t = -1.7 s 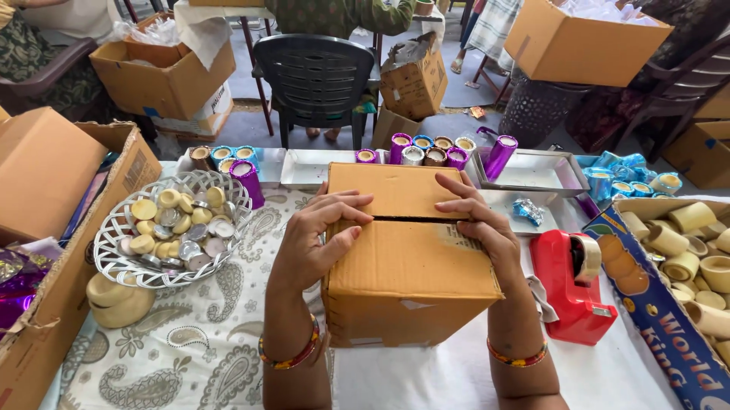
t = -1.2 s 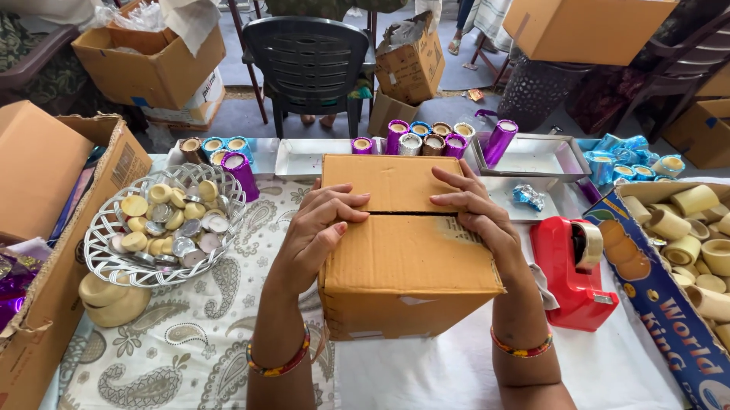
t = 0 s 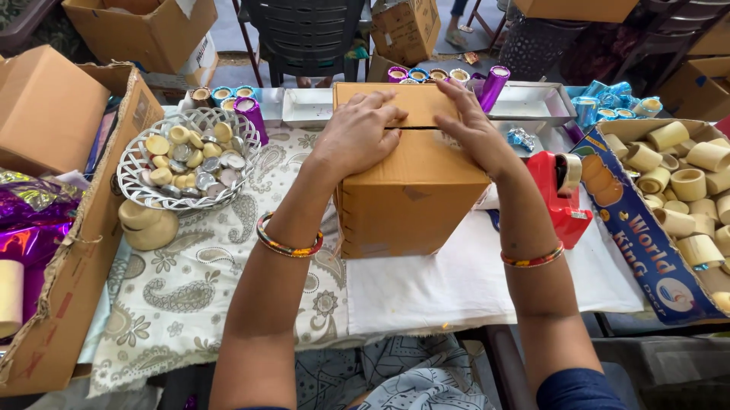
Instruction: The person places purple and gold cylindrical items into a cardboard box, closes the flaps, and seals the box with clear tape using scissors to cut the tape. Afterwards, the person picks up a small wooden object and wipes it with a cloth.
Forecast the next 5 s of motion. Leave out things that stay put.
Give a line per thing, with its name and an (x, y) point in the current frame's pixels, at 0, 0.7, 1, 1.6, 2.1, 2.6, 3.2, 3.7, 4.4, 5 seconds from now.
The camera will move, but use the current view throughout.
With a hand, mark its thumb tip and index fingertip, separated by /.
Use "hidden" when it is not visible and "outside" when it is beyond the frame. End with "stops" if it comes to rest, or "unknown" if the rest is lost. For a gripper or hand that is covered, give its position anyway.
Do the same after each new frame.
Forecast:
roll of brown packing tape: hidden hidden hidden hidden (513, 122) (500, 126) (534, 99) (463, 243) (406, 251) (402, 254)
left hand: (396, 132)/(400, 111) (396, 128)/(391, 122) (399, 131)/(393, 123) (399, 127)/(393, 122) (399, 136)/(391, 127) (396, 130)/(391, 122) (394, 127)/(387, 120) (419, 201)/(415, 152) (405, 285)/(409, 208) (407, 288)/(390, 201)
right hand: (444, 109)/(444, 76) (537, 79)/(502, 78) (538, 79)/(504, 75) (529, 93)/(500, 94) (567, 99)/(572, 101) (484, 139)/(507, 126) (582, 95)/(571, 92) (493, 202)/(483, 207) (441, 241)/(428, 225) (452, 247)/(427, 232)

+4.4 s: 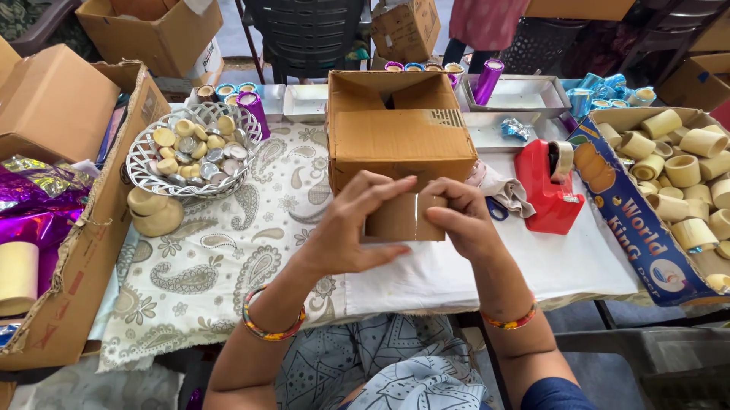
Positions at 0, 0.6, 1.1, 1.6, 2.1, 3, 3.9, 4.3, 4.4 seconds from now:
roll of brown packing tape: (404, 216) (400, 221) (413, 230) (394, 219) (391, 219) (391, 224) (404, 232) (418, 247) (423, 247)
left hand: (403, 245)/(405, 172) (405, 251)/(388, 170) (419, 277)/(403, 194) (431, 257)/(403, 214) (430, 252)/(409, 217) (434, 256)/(410, 222) (408, 245)/(402, 211) (399, 241)/(396, 224) (398, 240)/(395, 229)
right hand: (437, 211)/(426, 198) (448, 219)/(425, 206) (449, 227)/(421, 199) (419, 240)/(426, 200) (417, 252)/(430, 221) (428, 232)/(428, 217) (413, 268)/(448, 244) (402, 277)/(437, 257) (410, 278)/(436, 259)

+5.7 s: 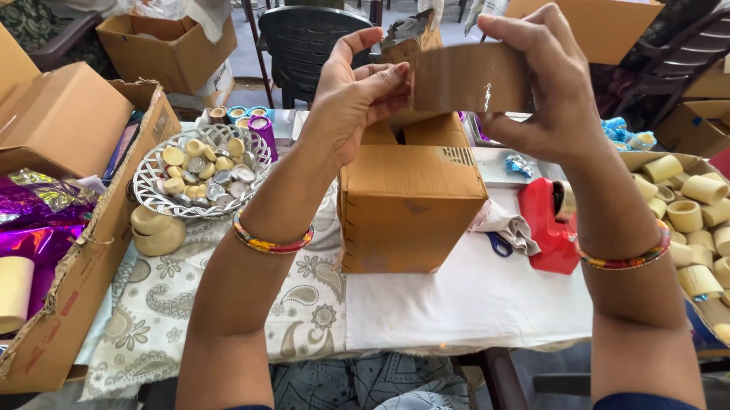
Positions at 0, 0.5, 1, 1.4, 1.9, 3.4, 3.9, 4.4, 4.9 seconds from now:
roll of brown packing tape: (473, 79) (451, 64) (432, 64) (422, 76) (412, 115) (373, 110) (397, 113) (470, 118) (469, 116)
left hand: (401, 66)/(379, 34) (402, 71)/(413, 60) (370, 60)/(363, 47) (360, 77)/(373, 60) (358, 118)/(353, 107) (328, 153)/(322, 118) (351, 176)/(348, 130) (350, 175)/(350, 133) (400, 136)/(381, 93)
right hand: (476, 105)/(491, 26) (452, 78)/(457, 34) (455, 62)/(440, 22) (437, 83)/(441, 30) (424, 108)/(415, 70) (393, 126)/(367, 62) (418, 130)/(406, 64) (497, 130)/(459, 75) (485, 140)/(494, 75)

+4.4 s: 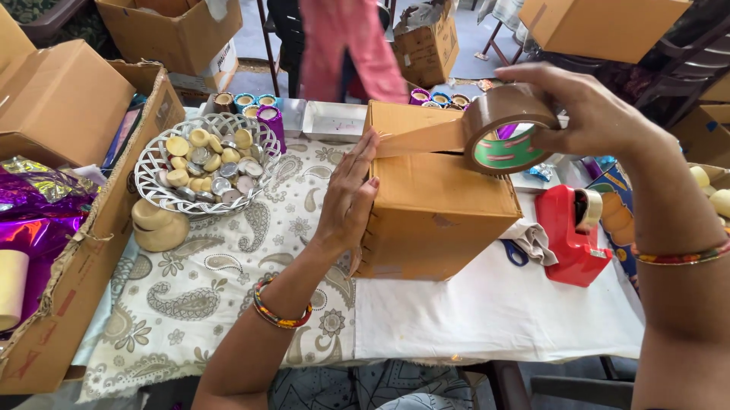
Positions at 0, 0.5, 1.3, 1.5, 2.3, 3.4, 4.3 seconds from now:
brown cardboard box: (433, 194) (431, 187) (440, 185) (444, 185) (449, 188) (448, 196) (448, 196)
roll of brown packing tape: (510, 130) (506, 125) (547, 149) (538, 161) (544, 166) (545, 182) (551, 174)
crumpled pale cloth: (529, 238) (529, 238) (529, 238) (529, 238) (527, 225) (572, 217) (572, 217)
left hand: (371, 184)/(372, 137) (428, 144)/(407, 93) (437, 175)/(434, 129) (439, 178)/(435, 135) (549, 217)/(512, 139) (570, 149)/(549, 107) (560, 150)/(549, 162)
right hand: (536, 142)/(499, 79) (519, 151)/(536, 80) (560, 162)/(550, 120) (553, 171)/(542, 133) (538, 241)/(535, 233) (529, 193)/(548, 165) (514, 264)/(522, 255)

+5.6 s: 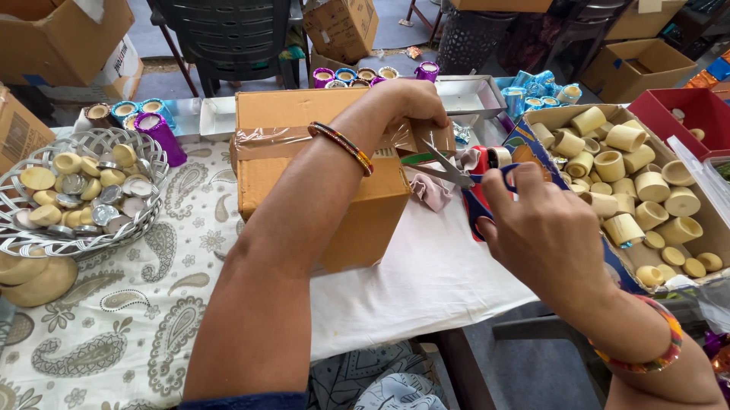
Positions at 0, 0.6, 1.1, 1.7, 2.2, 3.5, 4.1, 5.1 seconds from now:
brown cardboard box: (323, 182) (323, 182) (323, 182) (323, 182) (323, 182) (320, 184) (318, 189) (307, 190)
roll of brown packing tape: (424, 139) (429, 143) (442, 142) (424, 167) (418, 183) hidden hidden hidden
blue-handled scissors: (465, 182) (441, 169) (433, 168) (421, 229) (430, 237) stops
left hand: (447, 125)/(436, 125) (453, 129)/(438, 126) (456, 134)/(447, 128) (439, 154)/(429, 137) (415, 80)/(395, 85) (384, 136)/(387, 112) (397, 77)/(382, 53) (163, 117)/(189, 61)
right hand: (480, 223)/(495, 177) (466, 183)/(466, 167) (446, 179)/(458, 162) (426, 236)/(437, 234) (415, 180)/(427, 159) (390, 173)/(388, 158) (425, 162)/(384, 130) (417, 105)/(380, 82)

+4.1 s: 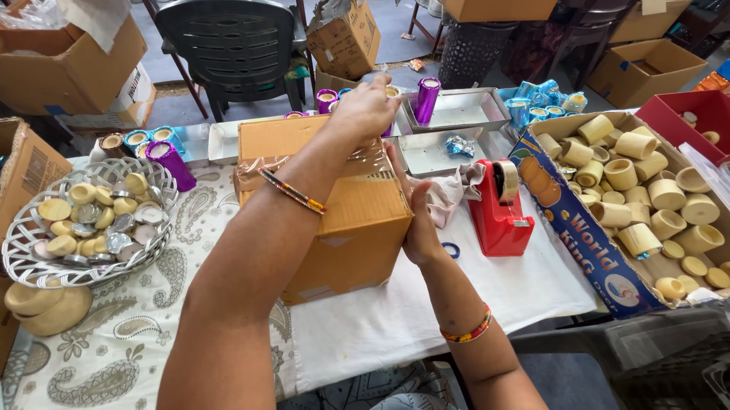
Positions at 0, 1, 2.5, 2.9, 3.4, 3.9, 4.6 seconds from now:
brown cardboard box: (326, 210) (323, 209) (330, 198) (338, 196) (331, 193) (334, 200) (288, 232)
left hand: (399, 96)/(383, 74) (177, 150)/(200, 94) (255, 154)/(261, 157) (262, 160)/(267, 153) (229, 216)/(215, 151) (315, 307)/(259, 238) (269, 323)/(183, 287)
right hand: (429, 181)/(388, 149) (419, 124)/(382, 102) (398, 150)/(398, 114) (399, 158)/(397, 126) (429, 151)/(394, 126) (385, 256)/(403, 166) (366, 341)/(387, 249)

